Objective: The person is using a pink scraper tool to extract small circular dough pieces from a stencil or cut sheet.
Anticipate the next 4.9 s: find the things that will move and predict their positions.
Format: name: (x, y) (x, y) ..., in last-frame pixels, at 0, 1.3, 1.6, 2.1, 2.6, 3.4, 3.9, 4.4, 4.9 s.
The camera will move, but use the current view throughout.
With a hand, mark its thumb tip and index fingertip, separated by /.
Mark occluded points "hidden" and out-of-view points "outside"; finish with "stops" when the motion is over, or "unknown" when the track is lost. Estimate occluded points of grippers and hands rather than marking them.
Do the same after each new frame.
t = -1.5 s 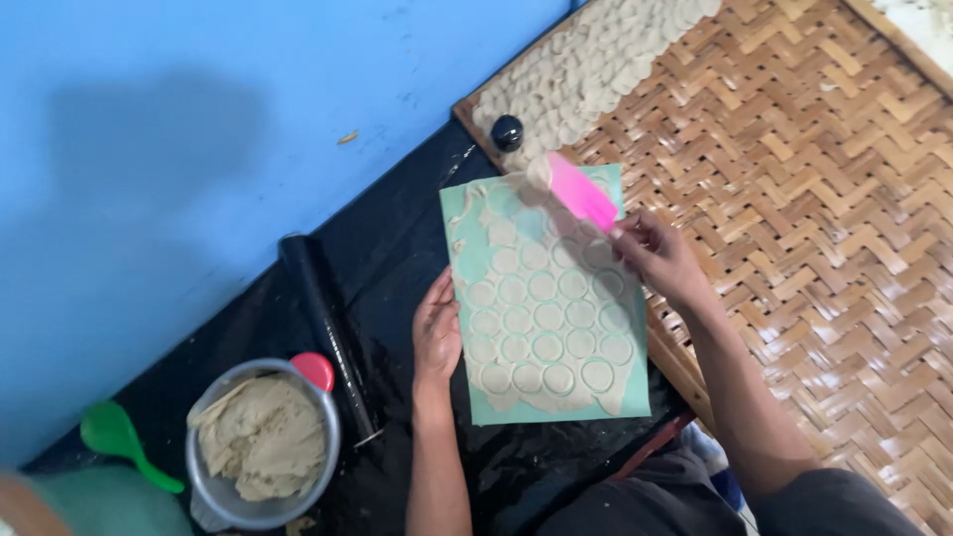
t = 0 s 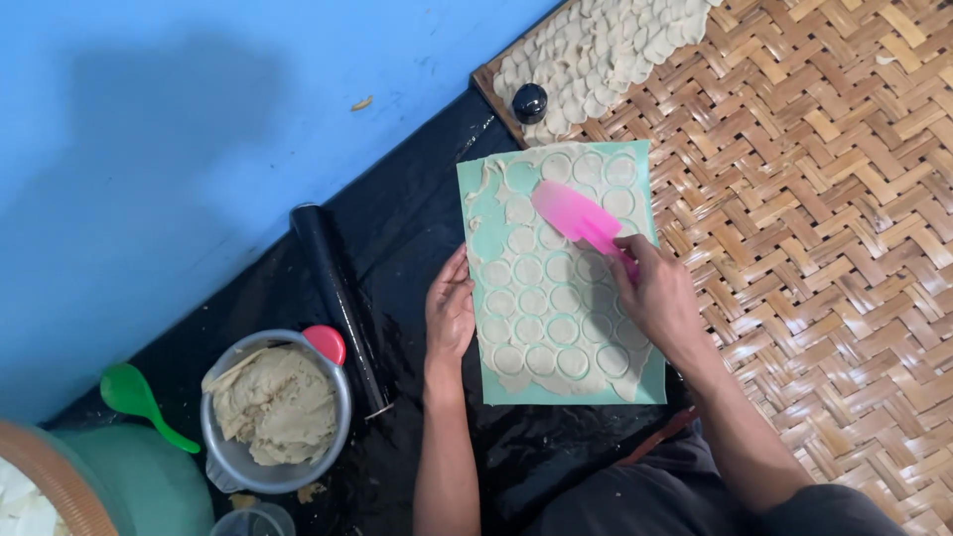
pink plastic scraper: (578, 219) (552, 222) (638, 147) (735, 51) (758, 49) (619, 190) (603, 191) (592, 195) (717, 105)
round dough piece: (520, 210) (507, 207) (610, 114) (710, 13) hidden hidden hidden hidden hidden
round dough piece: (557, 168) (553, 169) (552, 172) (554, 171) (551, 173) (557, 173) (553, 172) (543, 171) (687, 68)
right hand: (610, 261)/(621, 246) (598, 259)/(594, 258) (666, 197)/(661, 199) (741, 93)/(742, 100) (766, 101)/(776, 90) (642, 235)/(656, 222) (630, 236)/(639, 224) (624, 236)/(625, 238) (721, 157)/(723, 156)

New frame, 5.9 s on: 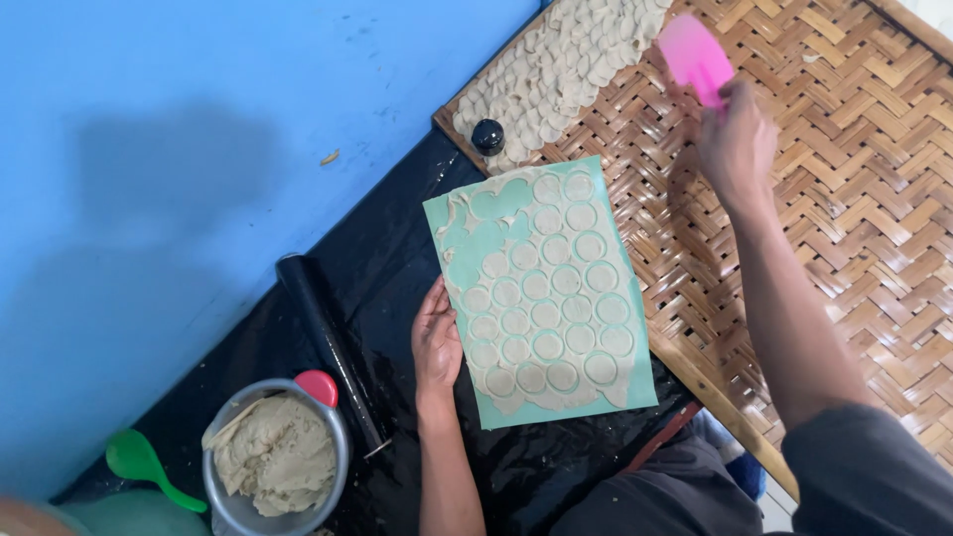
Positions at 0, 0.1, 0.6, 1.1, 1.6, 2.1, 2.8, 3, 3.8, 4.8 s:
pink plastic scraper: (697, 61) (675, 98) (624, 165) (621, 185) (619, 193) (613, 184) (648, 131) (701, 66) (738, 33) (633, 210)
round dough piece: (579, 186) (581, 185) (585, 179) (563, 165) (565, 166) (566, 162) (619, 95) (674, 28) hidden hidden
round dough piece: (581, 216) (583, 216) (588, 209) (568, 196) (570, 197) (571, 193) (568, 194) (568, 195) (566, 199) (574, 198)
round dough piece: (546, 219) (549, 218) (554, 212) (537, 200) (539, 202) (538, 198) (536, 200) (535, 199) (533, 203) (542, 203)
round dough piece: (546, 188) (550, 187) (555, 180) (533, 169) (537, 171) (535, 166) (533, 168) (534, 167) (531, 172) (541, 170)
round dough piece: (555, 249) (558, 249) (561, 243) (547, 229) (549, 232) (549, 228) (546, 229) (545, 229) (543, 234) (551, 231)
round dough piece: (590, 246) (592, 245) (595, 241) (580, 224) (582, 226) (582, 222) (580, 225) (578, 224) (576, 229) (586, 225)
right hand: (723, 109)/(729, 98) (693, 146)/(707, 132) (642, 218)/(652, 210) (639, 232)/(653, 219) (641, 231)/(654, 221) (637, 227)/(648, 219) (669, 178)/(664, 180) (710, 114)/(712, 116) (745, 59)/(753, 46) (661, 248)/(671, 241)

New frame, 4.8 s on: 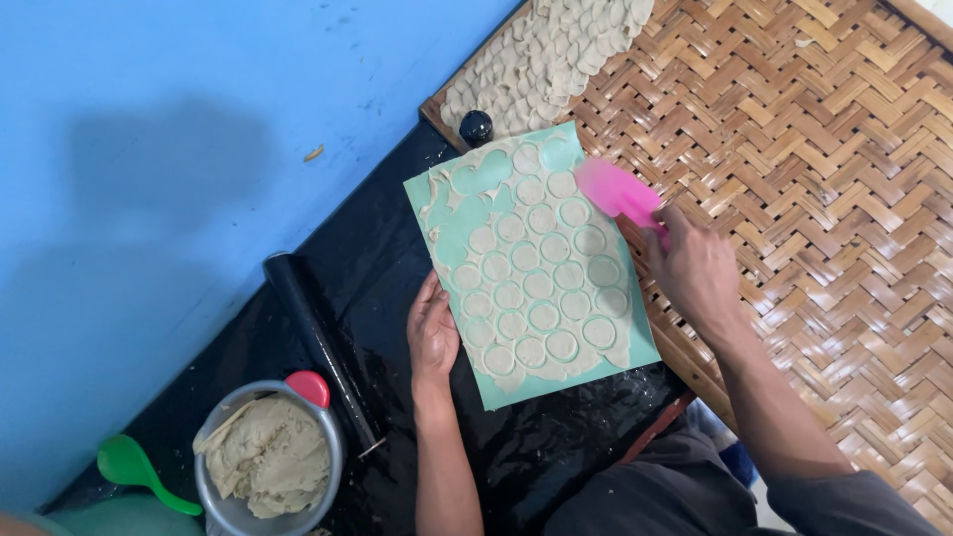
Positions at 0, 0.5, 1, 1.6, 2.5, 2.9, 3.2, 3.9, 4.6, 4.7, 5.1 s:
pink plastic scraper: (621, 194) (608, 196) (603, 185) (724, 18) (692, 38) (677, 47) (594, 180) (583, 198) (576, 197) (576, 197) (581, 176)
round dough piece: (561, 185) (558, 184) (562, 162) outside hidden hidden hidden hidden hidden hidden hidden
round dough piece: (530, 191) (527, 190) (528, 189) (526, 189) (525, 188) (532, 188) (533, 184) (530, 186) (533, 182) (530, 182) (536, 152)
right hand: (650, 230)/(660, 222) (632, 231)/(644, 221) (637, 224)/(634, 226) (731, 67)/(740, 64) outside/(758, 1) (701, 94)/(707, 86) (629, 222)/(638, 204) (619, 230)/(628, 220) (611, 233)/(618, 224) (610, 230)/(616, 225) (613, 219)/(608, 221)

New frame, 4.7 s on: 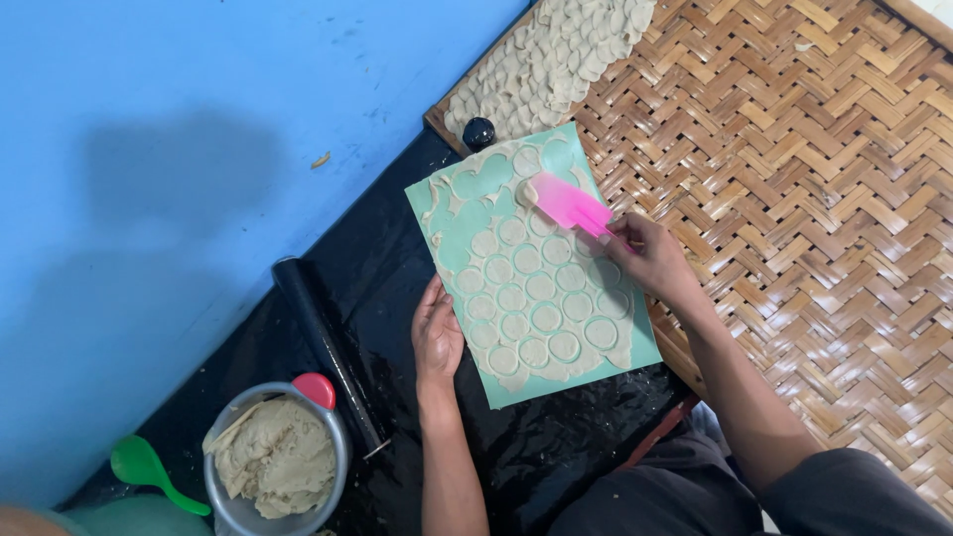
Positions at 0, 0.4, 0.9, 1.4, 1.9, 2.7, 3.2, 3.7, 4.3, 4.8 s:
pink plastic scraper: (573, 207) (578, 187) (729, 15) (730, 9) (680, 61) (589, 192) (597, 176) (592, 175) stops
round dough piece: (529, 192) (535, 163) hidden hidden hidden hidden hidden hidden hidden hidden
right hand: (607, 240)/(613, 235) (610, 229)/(605, 231) (733, 48)/(744, 53) (735, 25)/(747, 12) (709, 111)/(716, 99) (623, 228)/(628, 215) (628, 218)/(637, 204) (620, 210)/(627, 199) stops

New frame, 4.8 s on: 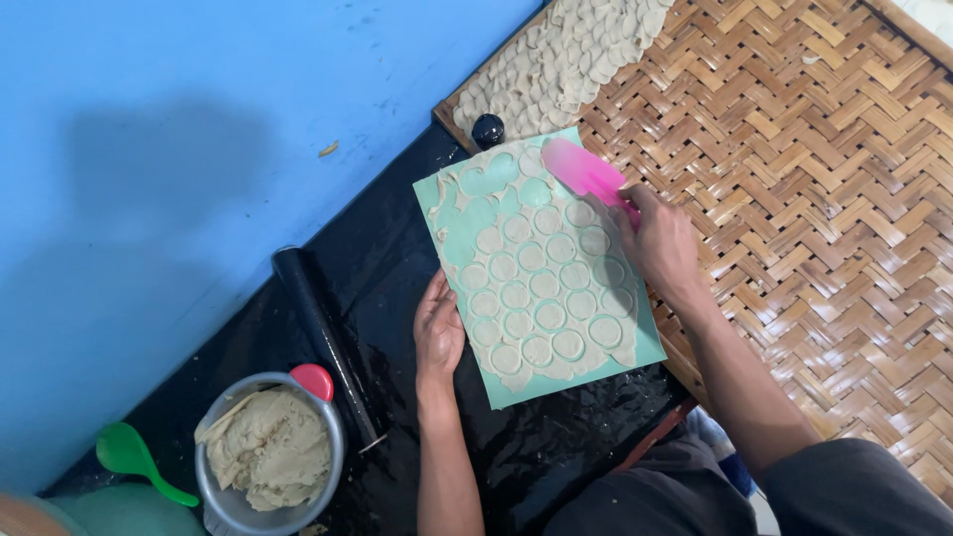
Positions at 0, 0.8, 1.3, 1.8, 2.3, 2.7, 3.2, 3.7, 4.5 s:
pink plastic scraper: (587, 174) (572, 171) (571, 175) (631, 133) (725, 34) (738, 30) (716, 45) (605, 217) (599, 221)
round dough piece: (532, 161) (524, 158) (523, 160) (594, 105) (692, 6) hidden hidden hidden hidden
right hand: (617, 211)/(625, 198) (604, 205)/(613, 193) (608, 212)/(607, 214) (658, 181)/(650, 184) (727, 80)/(726, 85) (739, 52)/(746, 58) (741, 102)/(740, 90) (639, 252)/(651, 238) (630, 252)/(642, 245)

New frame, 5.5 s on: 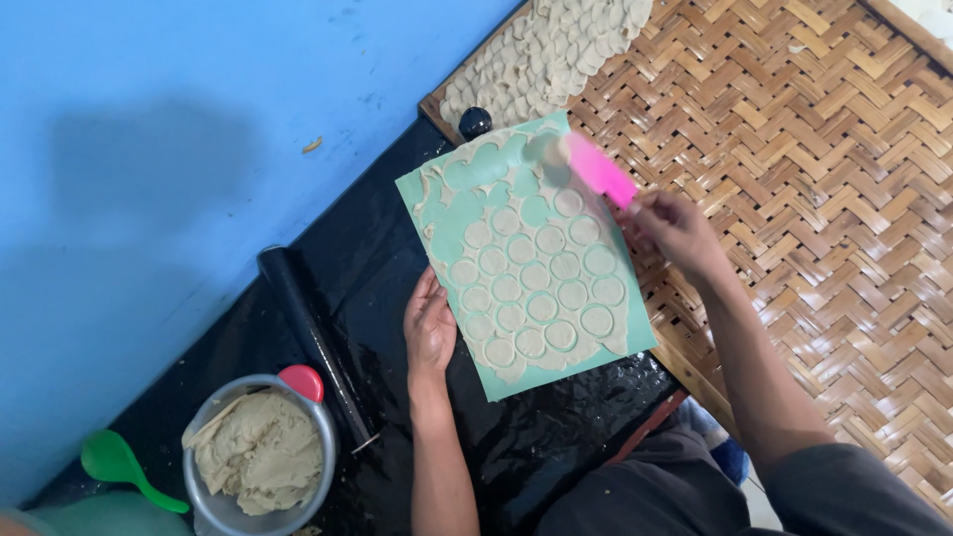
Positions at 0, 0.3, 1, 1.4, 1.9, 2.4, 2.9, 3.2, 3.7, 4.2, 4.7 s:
pink plastic scraper: (600, 171) (687, 64) (721, 13) (629, 146) (633, 213) (617, 217) (649, 149) (701, 55) (708, 24) (642, 116) (568, 235)
round dough piece: (561, 149) (650, 37) hidden hidden hidden hidden hidden hidden hidden hidden hidden
round dough piece: (569, 203) (571, 205) (568, 207) (573, 206) (573, 207) (574, 203) (610, 122) (665, 28) (666, 8) hidden hidden
right hand: (632, 215)/(628, 220) (699, 108)/(704, 110) (743, 48)/(746, 26) (664, 186)/(670, 172) (663, 252)/(672, 237) (654, 253)/(660, 241) (673, 194)/(667, 200) (709, 105)/(712, 104) (718, 65)/(729, 49) (669, 160)/(675, 154) (605, 270)/(610, 254)

